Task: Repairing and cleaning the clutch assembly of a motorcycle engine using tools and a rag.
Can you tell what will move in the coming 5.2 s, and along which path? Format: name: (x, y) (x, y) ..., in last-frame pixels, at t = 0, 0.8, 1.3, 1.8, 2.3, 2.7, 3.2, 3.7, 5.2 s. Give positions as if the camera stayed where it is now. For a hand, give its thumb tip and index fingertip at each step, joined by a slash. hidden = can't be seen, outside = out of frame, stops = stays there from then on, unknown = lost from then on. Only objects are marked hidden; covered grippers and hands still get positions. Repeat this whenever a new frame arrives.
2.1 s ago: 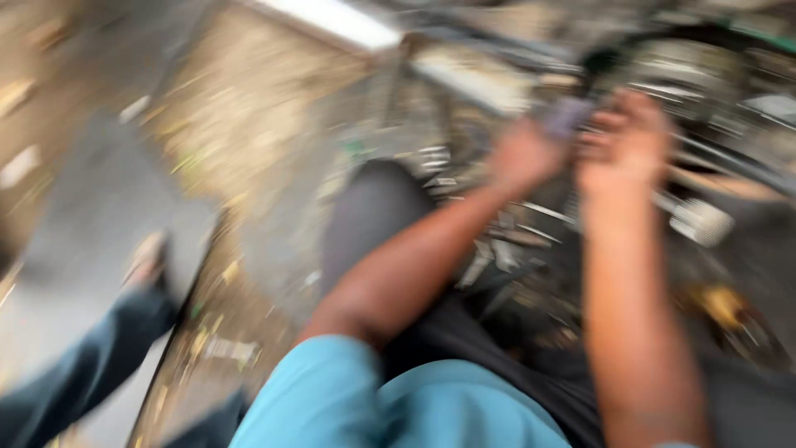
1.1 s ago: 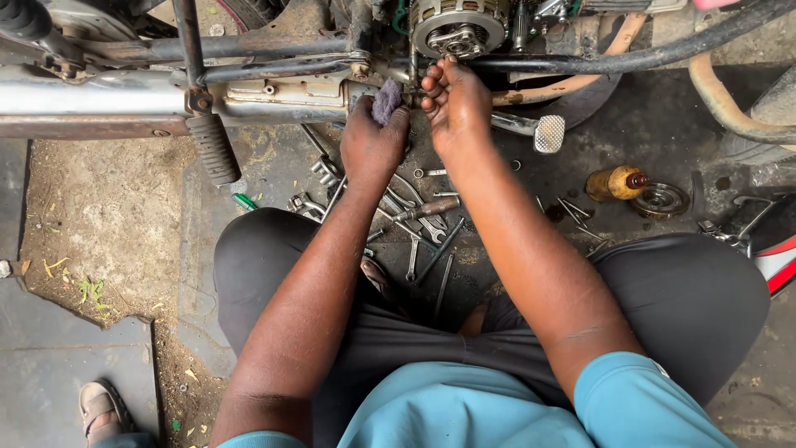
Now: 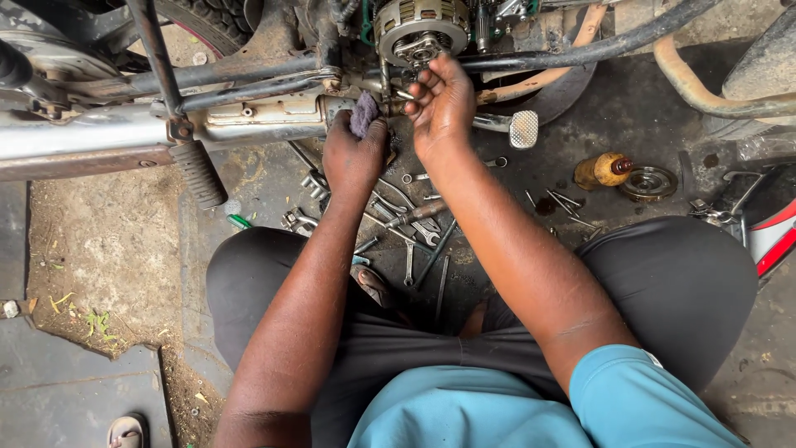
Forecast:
purple rag: (363, 113) (360, 114) (365, 117) (362, 115) (363, 119) (364, 119) (363, 120) (364, 119) (368, 255)
left hand: (380, 122)/(358, 119) (379, 123)/(355, 121) (381, 124)/(357, 120) (379, 123)/(356, 120) (380, 127)/(359, 123) (382, 127)/(360, 125) (382, 129)/(359, 127) (383, 126)/(360, 123) (365, 248)/(361, 245)
right hand: (441, 60)/(434, 69) (443, 61)/(430, 62) (430, 50)/(418, 52) (429, 47)/(415, 51) (401, 61)/(394, 67) (404, 64)/(390, 68) (411, 71)/(405, 74) (410, 66)/(400, 70) (603, 283)/(610, 276)

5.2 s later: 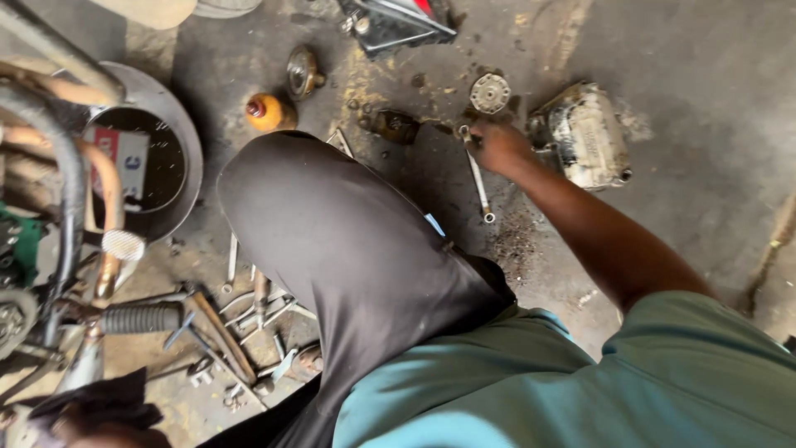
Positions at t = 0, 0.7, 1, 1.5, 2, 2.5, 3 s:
purple rag: (106, 401) (192, 380) (173, 371) (181, 340) (162, 324) (133, 322) (114, 297)
round metal clutch rotor: (302, 72) (339, 39) (336, 62) (45, 226) outside outside outside
left hand: (73, 413)/(95, 399) (184, 374)/(178, 372) (166, 361)/(163, 359) (154, 347)/(146, 283) (61, 332)/(120, 277) (51, 336)/(110, 259) (80, 313)/(134, 261)
right hand: (465, 145)/(471, 129) (349, 45)/(361, 55) (377, 51)/(382, 46) (238, 58)/(220, 40) (39, 323)/outside (68, 290)/(80, 286) (154, 323)/(143, 334)

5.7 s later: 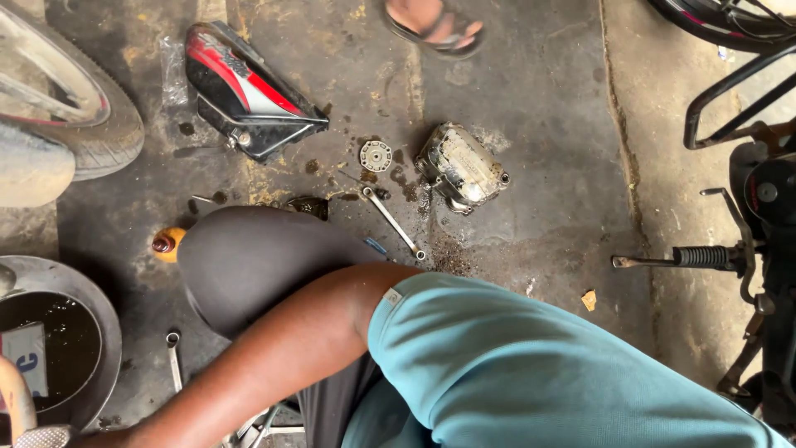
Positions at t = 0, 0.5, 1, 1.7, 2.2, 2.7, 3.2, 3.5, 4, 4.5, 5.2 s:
purple rag: hidden hidden hidden (47, 356) (321, 54) (422, 201) hidden hidden hidden hidden hidden
round metal clutch rotor: hidden hidden hidden outside outside (24, 436) (24, 320) outside (6, 318) (5, 312) (22, 309)
thin metal pick: hidden hidden hidden hidden hidden hidden hidden hidden outside (8, 293) (7, 309)

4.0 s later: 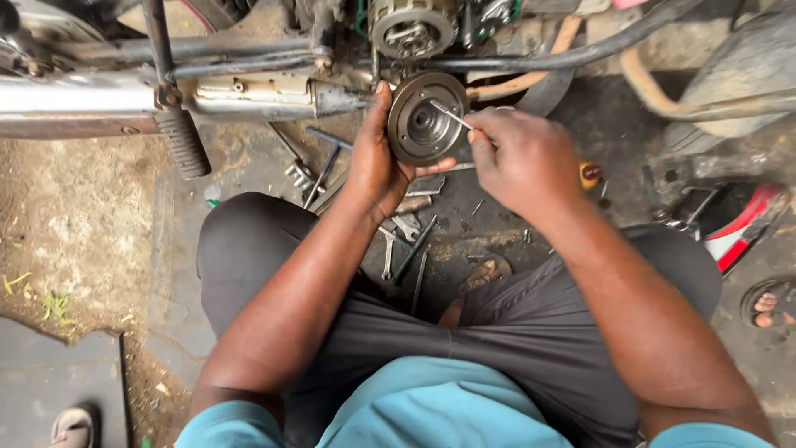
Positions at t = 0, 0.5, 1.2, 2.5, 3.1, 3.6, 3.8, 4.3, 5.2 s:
round metal clutch rotor: (427, 118) (424, 111) (438, 126) (454, 134) (455, 138) (449, 128) (448, 124) (435, 114) (431, 114)
thin metal pick: (451, 115) (454, 114) (448, 124) (448, 135) (450, 154) (462, 144) (473, 115) (460, 101) (452, 120)
left hand: (376, 84)/(430, 87) (371, 86)/(431, 88) (396, 89)/(443, 100) (418, 96)/(455, 109) (435, 104)/(457, 114) (433, 97)/(447, 107) (436, 94)/(448, 99) (414, 87)/(432, 96) (414, 90)/(428, 98)
right hand: (475, 131)/(471, 113) (471, 136)/(468, 125) (469, 140)/(468, 133) (476, 146)/(470, 140) (487, 151)/(469, 150) (497, 142)/(478, 141) (507, 129)/(493, 128) (487, 116)/(480, 105) (468, 135)/(463, 127)

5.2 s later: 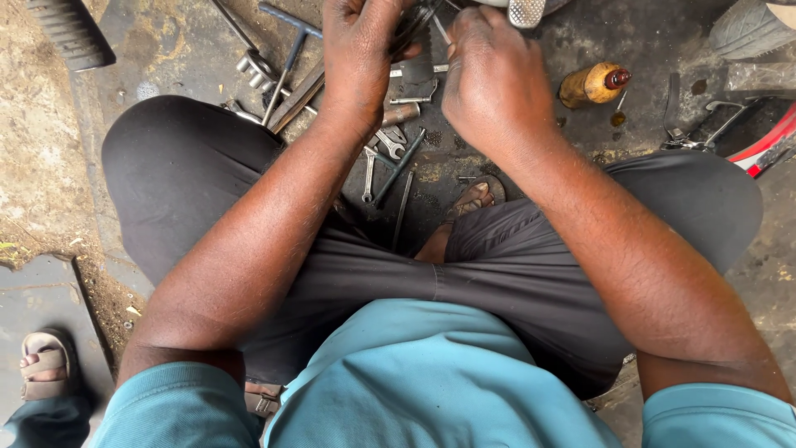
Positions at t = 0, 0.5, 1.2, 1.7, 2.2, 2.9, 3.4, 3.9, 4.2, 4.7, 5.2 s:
round metal clutch rotor: (414, 20) (410, 20) (408, 20) (409, 15) (413, 20) (421, 22) (399, 22) (386, 16) (379, 3) outside (273, 33)
thin metal pick: (442, 30) (426, 41) (431, 33) (410, 44) (410, 50) (414, 45) (421, 111) (430, 133) (443, 116) (464, 87) (695, 185)
left hand: outside outside outside outside outside outside outside (437, 17)/outside (421, 5)/outside outside (238, 14)/outside
right hand: (461, 52)/(455, 40) (452, 59)/(443, 53) (453, 53)/(447, 48) (433, 62)/(427, 59) (429, 66)/(422, 62) (427, 66)/(416, 64) (443, 114)/(432, 111) (462, 138)/(452, 131) (479, 113)/(440, 86) (493, 103)/(459, 81) (737, 148)/(720, 154)

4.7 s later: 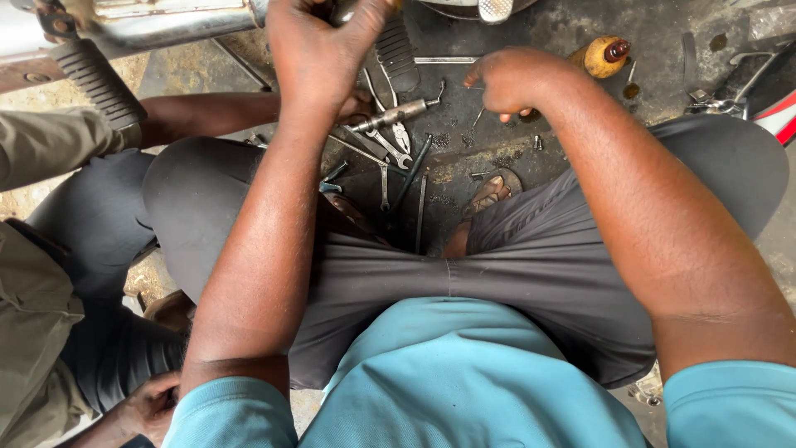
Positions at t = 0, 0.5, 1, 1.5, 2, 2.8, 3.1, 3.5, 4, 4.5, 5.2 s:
purple rag: hidden hidden (571, 273) (630, 250) outside (425, 163) (465, 77) (393, 55) (395, 39) outside (402, 69)
round metal clutch rotor: (354, 10) (271, 64) (263, 76) (287, 46) (366, 14) (399, 55) (384, 31) (388, 10) outside (375, 0) (347, 3)
thin metal pick: (474, 87) (746, 162) hidden hidden hidden hidden hidden hidden hidden hidden hidden
left hand: outside (230, 53)/(254, 21) (221, 79)/(244, 56) (231, 15)/outside outside (346, 22)/(393, 20) (327, 2)/(382, 1) outside outside outside outside
right hand: (504, 99)/(470, 83) (794, 115)/(773, 123) (620, 230)/(628, 227) (567, 251)/(580, 230) outside (447, 140)/(438, 142) (453, 70)/(446, 38) (379, 108)/(368, 65) (386, 98)/(371, 73) (388, 83)/(384, 17) (407, 64)/(417, 41)

